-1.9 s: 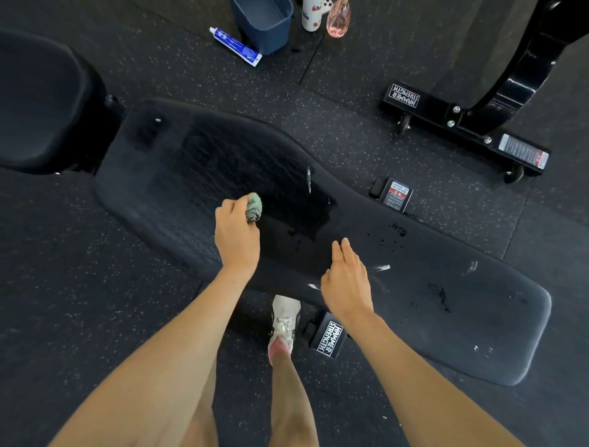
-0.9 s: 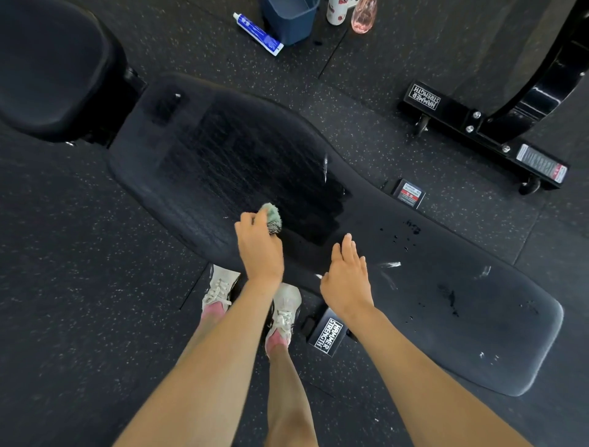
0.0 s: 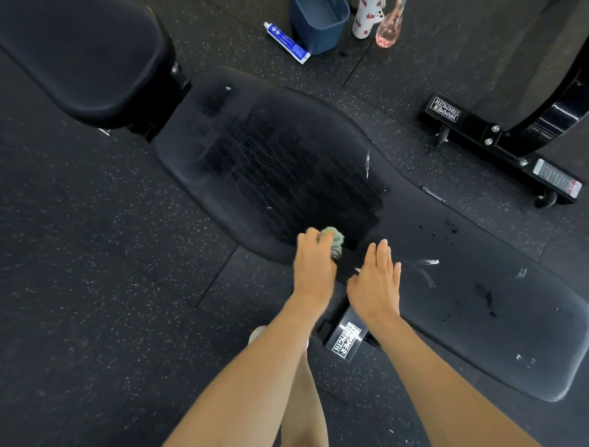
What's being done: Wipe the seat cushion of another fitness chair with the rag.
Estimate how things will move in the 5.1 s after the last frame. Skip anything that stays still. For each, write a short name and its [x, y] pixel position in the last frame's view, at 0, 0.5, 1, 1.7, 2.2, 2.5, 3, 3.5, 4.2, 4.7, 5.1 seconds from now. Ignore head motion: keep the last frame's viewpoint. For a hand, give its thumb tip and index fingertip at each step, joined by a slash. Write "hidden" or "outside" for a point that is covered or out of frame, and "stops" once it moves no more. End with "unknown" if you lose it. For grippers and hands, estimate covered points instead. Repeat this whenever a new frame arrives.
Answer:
green rag: [333, 241] [269, 233] [318, 255] [289, 254] [348, 247] [355, 237] [369, 226] [356, 141] [404, 169] [392, 165] [434, 213]
left hand: [320, 262]/[330, 237] [260, 250]/[264, 219] [309, 272]/[315, 246] [284, 272]/[277, 242] [335, 266]/[338, 236] [344, 253]/[344, 224] [357, 240]/[367, 216] [348, 151]/[347, 131] [387, 177]/[399, 157] [381, 174]/[387, 150] [421, 219]/[436, 202]
right hand: [360, 273]/[381, 240] [367, 288]/[380, 255] [359, 289]/[370, 256] [377, 293]/[389, 258] [409, 296]/[414, 254] [412, 277]/[413, 238] [428, 243]/[429, 203] [399, 195]/[413, 164] [411, 214]/[433, 180] [412, 213]/[438, 181] [441, 217]/[456, 194]

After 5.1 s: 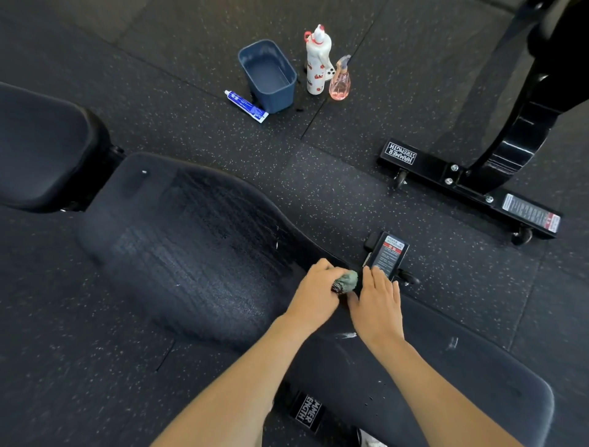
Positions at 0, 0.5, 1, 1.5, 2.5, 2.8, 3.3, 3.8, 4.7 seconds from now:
green rag: [345, 282] [340, 283] [281, 269] [357, 316] [306, 328] [273, 331] [350, 367] [280, 350] [321, 375]
left hand: [331, 289]/[347, 269] [333, 301]/[336, 269] [272, 282]/[274, 258] [340, 327]/[357, 299] [287, 354]/[304, 315] [263, 353]/[263, 318] [335, 382]/[347, 347] [274, 376]/[270, 340] [313, 392]/[311, 365]
right hand: [351, 286]/[370, 260] [370, 311]/[379, 280] [371, 321]/[374, 291] [385, 340]/[396, 294] [372, 374]/[382, 325] [367, 385]/[375, 334] [379, 399]/[371, 358] [366, 397]/[357, 360] [376, 401]/[369, 363]

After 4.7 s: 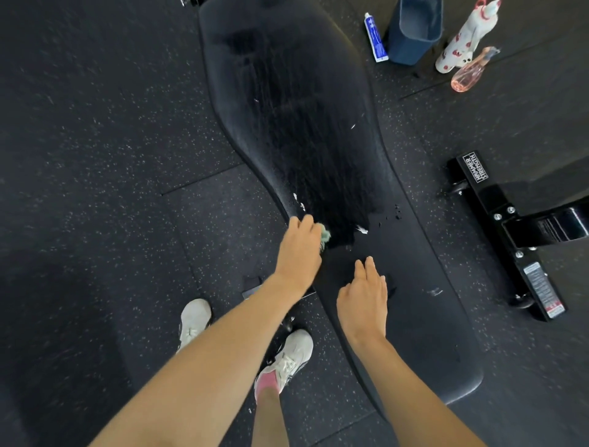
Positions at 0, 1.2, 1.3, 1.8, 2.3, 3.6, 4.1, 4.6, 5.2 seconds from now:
green rag: [323, 237] [345, 232] [352, 244] [367, 288] [378, 255] [383, 215] [408, 265] [395, 192] [410, 202]
left hand: [309, 244]/[320, 226] [338, 238]/[341, 223] [336, 250]/[345, 235] [351, 289]/[369, 276] [363, 260]/[377, 238] [369, 224]/[383, 206] [391, 269]/[410, 251] [382, 200]/[392, 179] [397, 209]/[412, 193]
right hand: [353, 281]/[364, 257] [390, 297]/[397, 266] [390, 297]/[398, 267] [403, 300]/[401, 270] [414, 296]/[412, 265] [431, 282]/[434, 252] [435, 283]/[439, 251] [434, 288]/[435, 253] [428, 285]/[435, 254]

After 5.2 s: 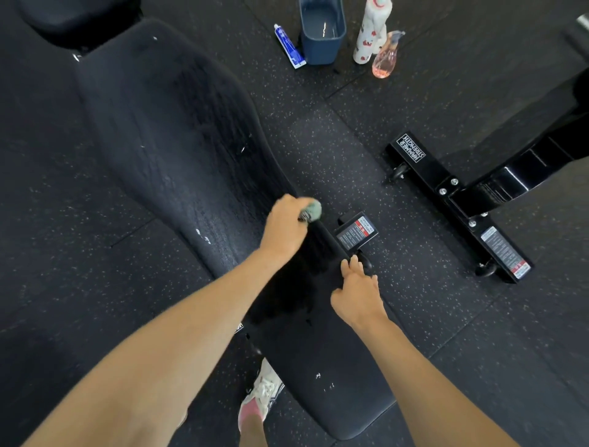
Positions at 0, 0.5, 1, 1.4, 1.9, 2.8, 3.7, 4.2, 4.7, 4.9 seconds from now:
green rag: [311, 211] [338, 231] [319, 224] [365, 278] [315, 263] [320, 299] [318, 333] [260, 311] [301, 365] [253, 319]
left hand: [299, 221]/[311, 201] [321, 234]/[331, 219] [305, 231]/[317, 208] [351, 291]/[363, 267] [303, 273]/[313, 245] [307, 315]/[318, 285] [299, 343]/[317, 319] [241, 322]/[255, 295] [281, 370]/[306, 347] [239, 336]/[250, 305]
right hand: [343, 290]/[349, 255] [343, 291]/[349, 254] [361, 304]/[386, 272] [357, 322]/[395, 292] [351, 331]/[391, 297] [345, 344]/[379, 321] [336, 378]/[355, 346] [329, 402]/[348, 363] [330, 405]/[348, 366] [337, 399]/[354, 364]

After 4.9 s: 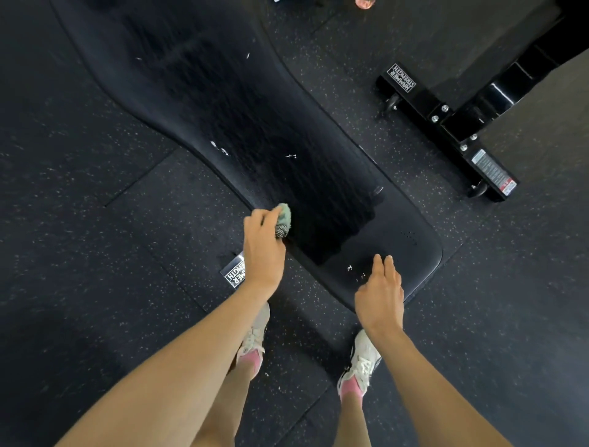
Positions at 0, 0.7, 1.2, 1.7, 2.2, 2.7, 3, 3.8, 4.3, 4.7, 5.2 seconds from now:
green rag: [283, 220] [325, 269] [336, 274] [349, 280] [381, 280] [343, 240] [389, 268] [398, 249] [377, 204] [408, 231] [377, 188]
left hand: [271, 238]/[278, 208] [312, 291]/[323, 258] [326, 298]/[330, 266] [335, 299]/[344, 267] [370, 290]/[371, 264] [332, 257]/[335, 231] [377, 281]/[379, 256] [389, 267]/[391, 239] [369, 219]/[366, 195] [399, 246]/[400, 221] [368, 203]/[367, 180]
right hand: [371, 282]/[383, 252] [392, 286]/[379, 254] [399, 293]/[387, 259] [409, 281]/[392, 264] [409, 279]/[386, 260] [412, 265]/[392, 246] [416, 261]/[396, 240] [435, 238]/[414, 215] [442, 228]/[419, 211] [446, 226]/[420, 211] [433, 225]/[417, 217]

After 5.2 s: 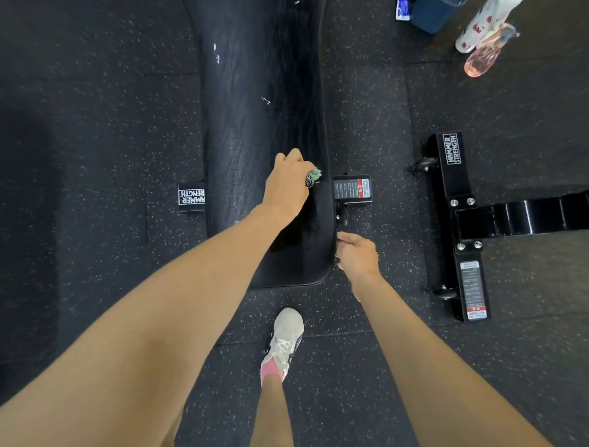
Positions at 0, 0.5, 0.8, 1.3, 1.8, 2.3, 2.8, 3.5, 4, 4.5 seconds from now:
green rag: [313, 177] [319, 226] [324, 190] [332, 208] [327, 194] [331, 251] [337, 259] [310, 235] [306, 294] [294, 251]
left hand: [294, 182]/[311, 164] [302, 223]/[323, 213] [301, 189]/[330, 182] [313, 208]/[332, 192] [305, 194]/[329, 186] [315, 246]/[338, 237] [323, 260]/[338, 243] [290, 245]/[308, 223] [284, 309]/[307, 294] [272, 263]/[294, 240]
right hand: [339, 248]/[334, 234] [338, 251]/[331, 237] [338, 253]/[330, 237] [339, 257]/[332, 242] [337, 268]/[331, 252] [340, 281]/[332, 267] [339, 293]/[331, 278] [339, 292]/[333, 275] [324, 296]/[318, 281] [320, 296]/[317, 293]

